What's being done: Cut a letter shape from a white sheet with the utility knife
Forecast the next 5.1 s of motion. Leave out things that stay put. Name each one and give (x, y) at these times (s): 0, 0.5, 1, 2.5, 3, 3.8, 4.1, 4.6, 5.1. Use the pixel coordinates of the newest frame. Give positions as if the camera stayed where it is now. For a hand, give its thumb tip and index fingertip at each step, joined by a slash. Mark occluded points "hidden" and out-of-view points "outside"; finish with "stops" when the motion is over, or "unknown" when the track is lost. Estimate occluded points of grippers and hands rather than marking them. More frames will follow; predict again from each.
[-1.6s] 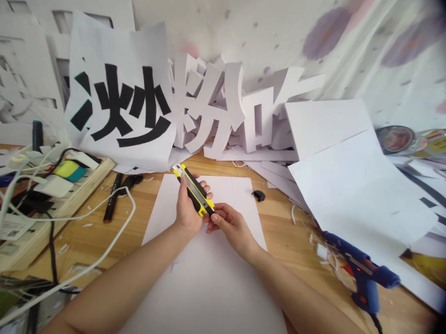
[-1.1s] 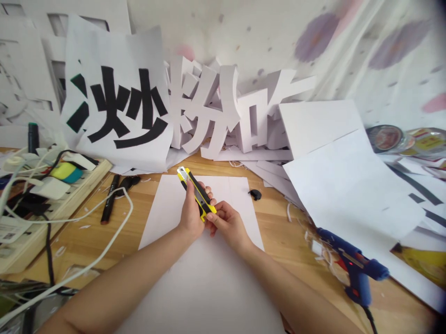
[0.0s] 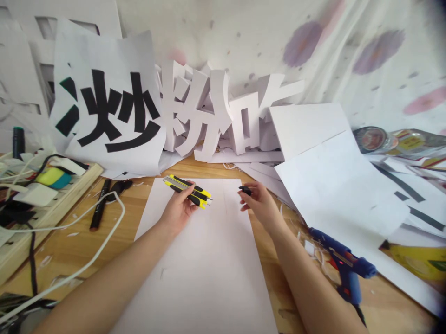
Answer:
small black knife end cap: (245, 190) (222, 200) (222, 202) (225, 209) (225, 207) stops
left hand: (195, 186)/(193, 183) (203, 192)/(196, 179) (204, 193)/(199, 181) (200, 201)/(195, 192) (199, 196)/(194, 190) (200, 195)/(196, 190) stops
right hand: (240, 192)/(245, 187) (220, 202)/(216, 207) (220, 206)/(215, 202) (226, 220)/(218, 202) (226, 216)/(222, 195) (225, 213)/(222, 197) (224, 213)/(222, 198) (222, 214)/(221, 198) (220, 212)/(220, 199)

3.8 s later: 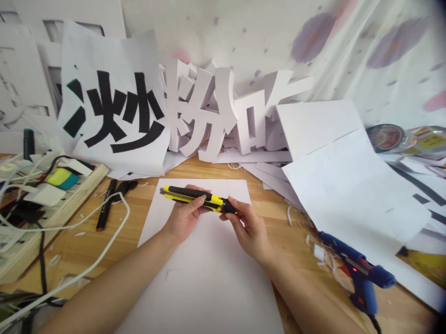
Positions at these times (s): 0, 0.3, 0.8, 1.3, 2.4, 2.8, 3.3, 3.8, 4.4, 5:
small black knife end cap: (229, 206) (229, 206) (228, 208) (227, 207) (227, 209) (230, 212) (228, 213) (225, 219) stops
left hand: (204, 197)/(201, 191) (205, 198)/(202, 192) (205, 195)/(203, 191) (206, 195)/(203, 192) (208, 198)/(205, 194) (211, 204)/(206, 198) (212, 197)/(210, 196) (215, 200)/(214, 202) stops
right hand: (230, 216)/(227, 199) (230, 216)/(228, 200) (227, 217)/(226, 200) (225, 215)/(225, 201) (224, 218)/(222, 196) (228, 220)/(222, 196) (223, 220)/(217, 198) (219, 224)/(208, 206) (217, 219)/(210, 204) (225, 206)/(221, 211)

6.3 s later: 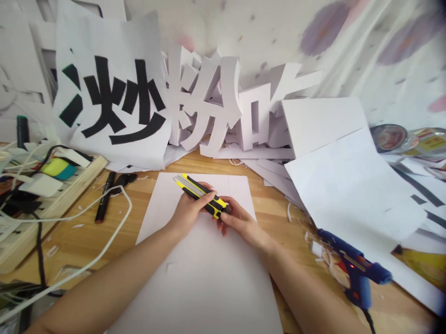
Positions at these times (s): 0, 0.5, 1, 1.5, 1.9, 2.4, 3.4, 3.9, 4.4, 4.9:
yellow and black utility knife: (202, 195) (206, 190) (202, 193) (202, 202) (203, 203) (204, 203) (209, 206) (244, 192) (280, 240) (267, 236)
small black knife end cap: (226, 211) (229, 208) (214, 217) (210, 231) (211, 230) (215, 231) (216, 237) (244, 225) hidden hidden
left hand: (215, 192)/(211, 189) (218, 198)/(214, 185) (214, 190)/(202, 193) (209, 187)/(212, 183) (210, 190)/(212, 186) (212, 190)/(212, 187) (218, 200)/(222, 192) (223, 209)/(226, 187) (225, 217)/(228, 201) (225, 209)/(227, 193)
right hand: (221, 212)/(215, 201) (231, 212)/(218, 197) (219, 213)/(209, 218) (220, 214)/(212, 209) (212, 219)/(208, 220) (213, 214)/(212, 219) (209, 219)/(208, 216) (235, 205)/(237, 198) (278, 260)/(284, 257) (270, 251)/(267, 233)

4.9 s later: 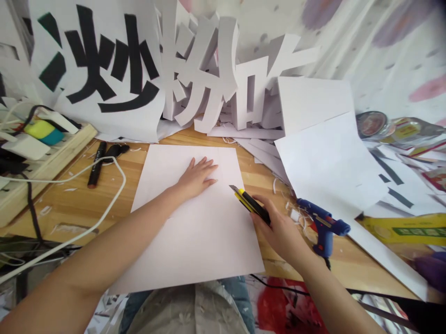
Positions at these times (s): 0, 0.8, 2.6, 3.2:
yellow and black utility knife: (252, 205) (259, 207) (243, 187) (243, 187)
left hand: (215, 179)/(218, 166) (179, 184)/(168, 168) (181, 167)/(177, 155) (181, 167)/(177, 155)
right hand: (253, 212)/(252, 199) (252, 210)/(257, 206) (246, 148)/(250, 143) (232, 139)/(236, 133)

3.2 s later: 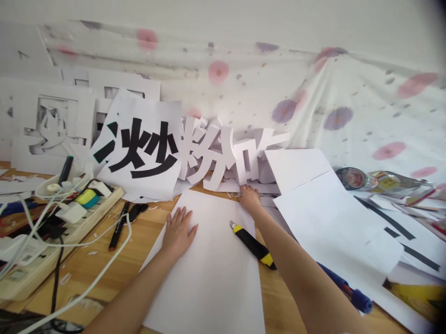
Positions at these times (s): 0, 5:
left hand: (194, 225)/(190, 212) (242, 217)/(244, 206)

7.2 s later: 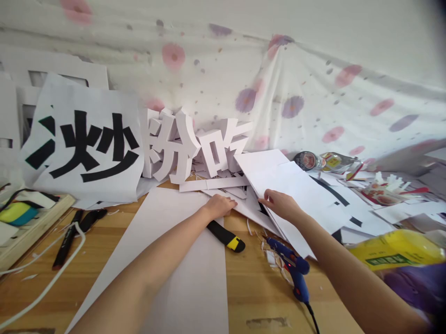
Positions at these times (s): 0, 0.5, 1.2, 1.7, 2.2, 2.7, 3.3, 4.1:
long white foam strip: (263, 219) (280, 231) (283, 236) (292, 236) (213, 292) (209, 322) (201, 318) (211, 321)
left hand: (228, 207)/(233, 206) (228, 206)/(234, 200) (232, 205)/(236, 200) (244, 207)/(252, 205) (140, 263)/(151, 259) (121, 297)/(129, 267) (55, 332)/(63, 303) outside/(135, 285)
right hand: (262, 199)/(268, 202) (328, 267)/(324, 252) unknown

